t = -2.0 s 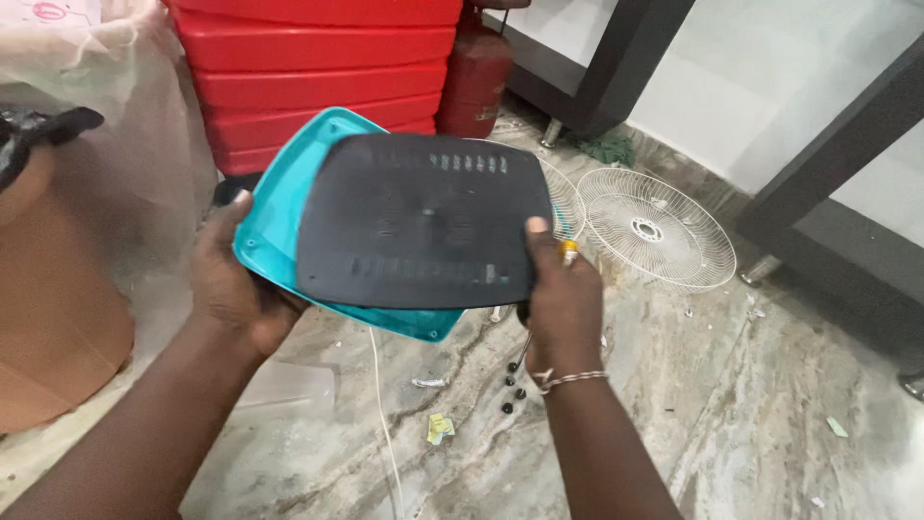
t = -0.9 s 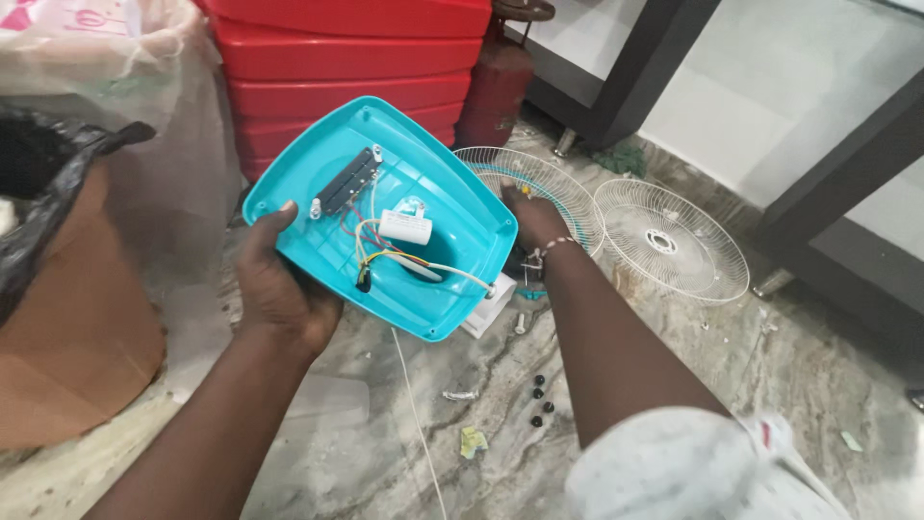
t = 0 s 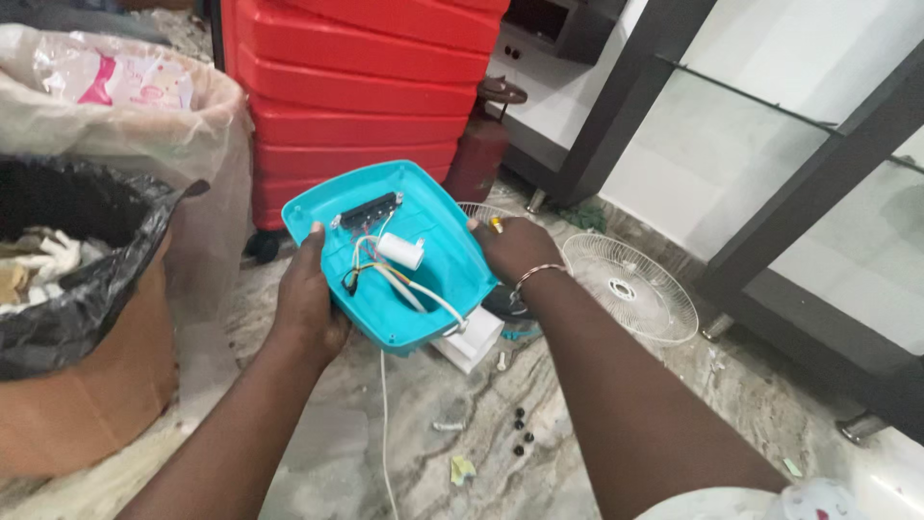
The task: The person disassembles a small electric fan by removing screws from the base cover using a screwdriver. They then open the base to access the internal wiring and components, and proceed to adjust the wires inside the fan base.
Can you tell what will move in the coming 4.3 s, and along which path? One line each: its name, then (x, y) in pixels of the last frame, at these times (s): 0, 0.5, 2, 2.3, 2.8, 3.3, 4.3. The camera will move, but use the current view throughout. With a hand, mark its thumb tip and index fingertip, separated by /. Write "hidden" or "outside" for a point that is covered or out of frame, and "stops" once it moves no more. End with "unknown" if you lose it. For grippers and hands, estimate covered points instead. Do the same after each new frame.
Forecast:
teal fan base with wiring: (390, 257) (400, 238) (407, 267) (419, 294) (427, 322) (460, 342) (471, 357)
yellow screwdriver: (497, 224) (477, 200) (469, 225) (478, 245) (510, 298) (517, 346) (483, 364)
left hand: (317, 221)/(352, 216) (359, 238)/(320, 200) (352, 225)/(324, 192) (377, 243)/(352, 239) (387, 274)/(384, 277) (418, 305)/(412, 302) (431, 345)/(423, 323)
right hand: (471, 221)/(493, 240) (480, 206)/(476, 198) (479, 227)/(470, 220) (474, 250)/(474, 241) (491, 278)/(505, 281) (503, 327)/(499, 322) (491, 372)/(484, 360)

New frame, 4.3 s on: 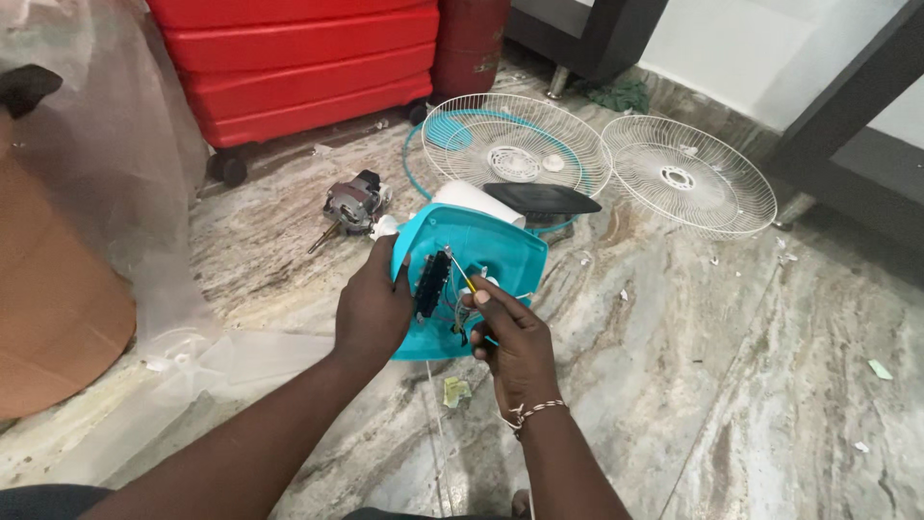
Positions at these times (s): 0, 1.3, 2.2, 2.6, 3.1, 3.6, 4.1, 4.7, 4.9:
teal fan base with wiring: (459, 279) (467, 288) (444, 288) stops
yellow screwdriver: (472, 287) (478, 276) (464, 287) (457, 292) (454, 274) (449, 279) (461, 292) (475, 307) (475, 309)
left hand: (406, 268)/(398, 241) (440, 262)/(420, 264) (426, 256)/(420, 249) (425, 256)/(421, 250) (426, 255)/(421, 249) (431, 259)/(422, 254) stops
right hand: (481, 297)/(476, 283) (484, 281)/(477, 286) (460, 305)/(458, 287) (461, 280)/(433, 287) (455, 280)/(449, 284) (447, 286)/(443, 300) (469, 287)/(460, 267) (455, 276)/(447, 279) (453, 282)/(450, 290)

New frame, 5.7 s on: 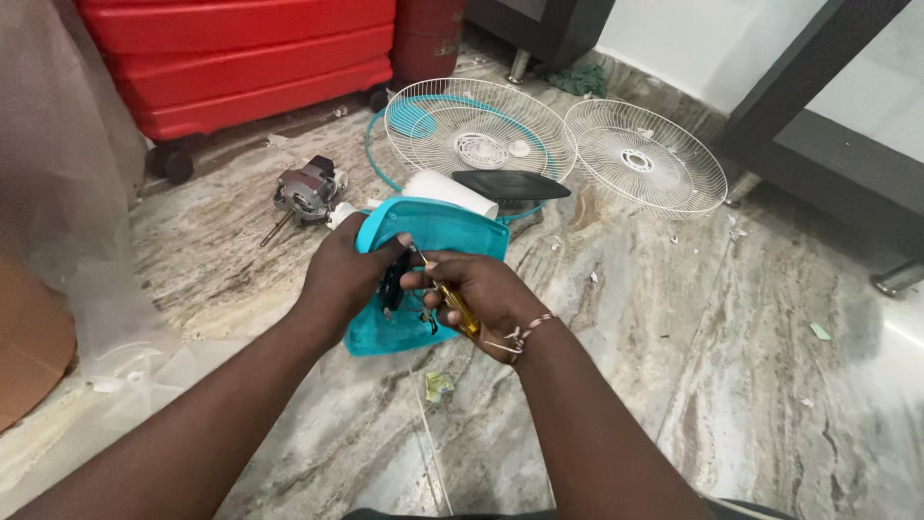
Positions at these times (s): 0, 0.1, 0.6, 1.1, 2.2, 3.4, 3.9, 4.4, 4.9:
yellow screwdriver: (449, 298) (450, 297) (421, 258) (447, 306) (450, 300) (448, 307) (458, 308) (435, 281) (421, 271)
left hand: (405, 238)/(395, 232) (403, 239)/(393, 234) (405, 243)/(395, 235) (406, 245)/(392, 237) (406, 257)/(391, 250) stops

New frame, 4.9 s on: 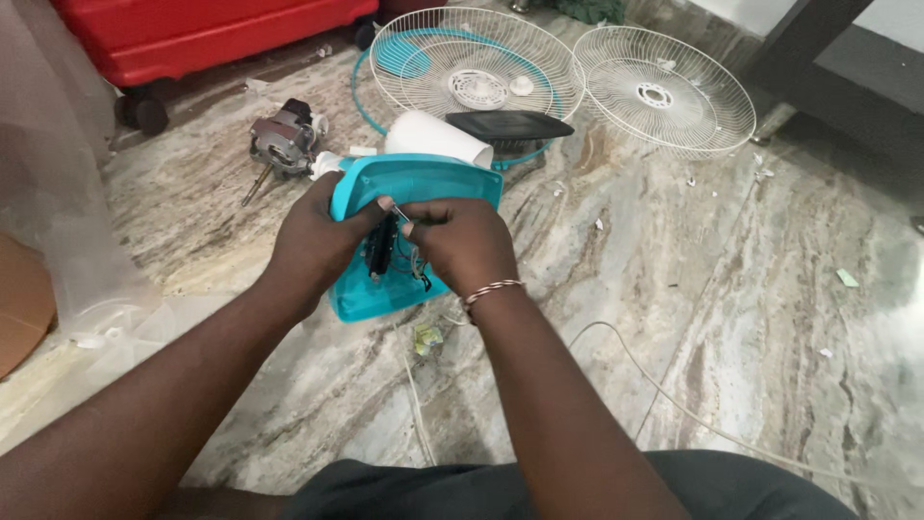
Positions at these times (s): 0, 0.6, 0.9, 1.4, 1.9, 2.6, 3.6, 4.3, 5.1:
teal fan base with wiring: (410, 233) (409, 233) (410, 234) (408, 235) (411, 236) (416, 237) (414, 232) (421, 212) (420, 210)
yellow screwdriver: (404, 218) (444, 244) (464, 258) (500, 281) hidden hidden (480, 351) (434, 316) (433, 304)
left hand: (387, 202)/(372, 195) (391, 206)/(371, 195) (382, 201)/(367, 177) (384, 204)/(370, 188) (381, 206)/(367, 187) (386, 206)/(376, 199) (376, 284)/(358, 247) (383, 263)/(368, 240) (383, 264)/(367, 238)
right hand: (407, 229)/(404, 210) (394, 210)/(408, 213) (392, 208)/(406, 213) (384, 218)/(407, 213) (387, 212)/(400, 205) (469, 327)/(474, 322) (437, 289)/(433, 274) (421, 285)/(406, 282) (420, 279)/(403, 275)

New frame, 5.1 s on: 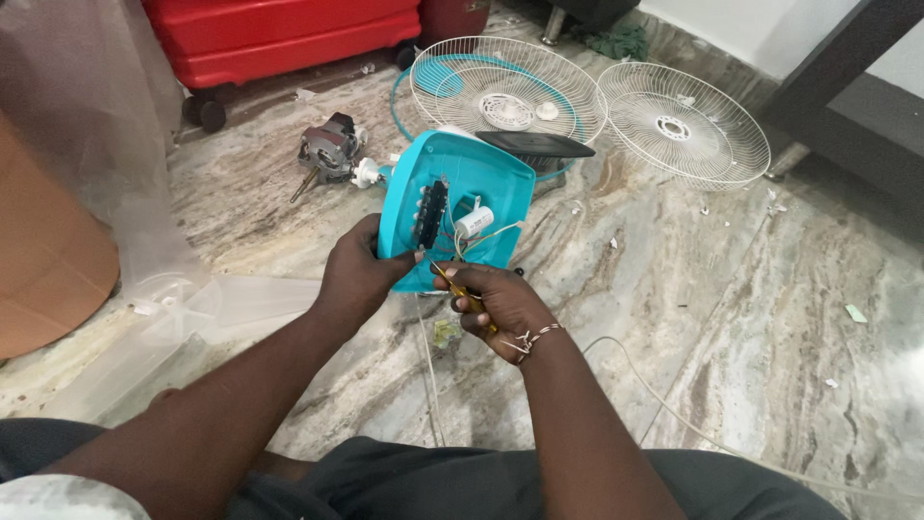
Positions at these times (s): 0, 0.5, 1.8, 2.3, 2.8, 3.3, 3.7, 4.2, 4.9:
yellow screwdriver: (462, 296) (460, 296) (455, 293) (440, 285) (464, 293) (454, 302) (446, 310) (454, 307) (465, 302)
right hand: (453, 272)/(436, 268) (447, 276)/(437, 274) (446, 280)/(433, 264) (439, 281)/(431, 265) (453, 271)/(440, 267) (440, 276)/(435, 271) (434, 276)/(424, 270) (440, 284)/(436, 271) (443, 270)/(429, 270)

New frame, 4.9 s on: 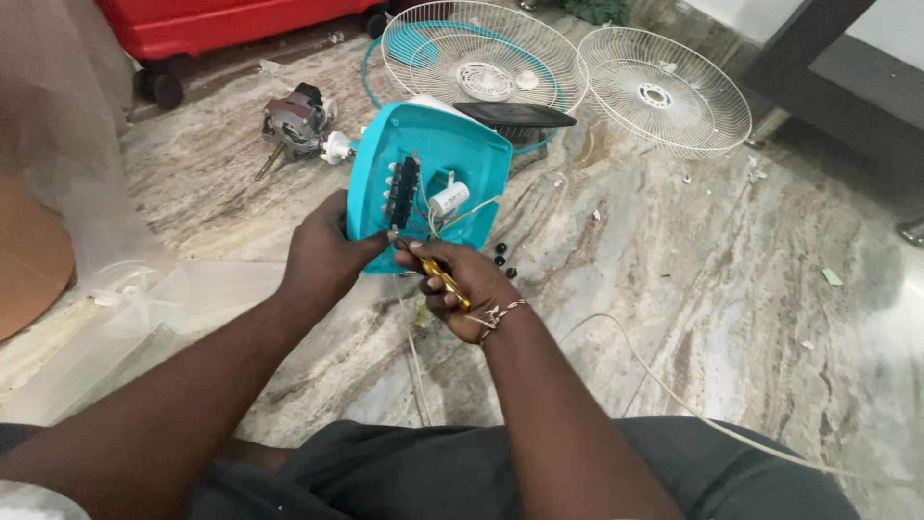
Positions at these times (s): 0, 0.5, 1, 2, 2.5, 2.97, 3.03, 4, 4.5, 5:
yellow screwdriver: (440, 279) (432, 290) (424, 302) (435, 253) (435, 240) (409, 245) (408, 246) (424, 305) (432, 276) (431, 234)
right hand: (416, 246)/(401, 247) (417, 255)/(409, 249) (413, 260)/(396, 260) (401, 240)/(406, 260) (398, 244)/(401, 251) (393, 256)/(410, 251) (392, 257)/(410, 250) (408, 240)/(407, 251) (409, 239)/(414, 245) (405, 246)/(419, 240)

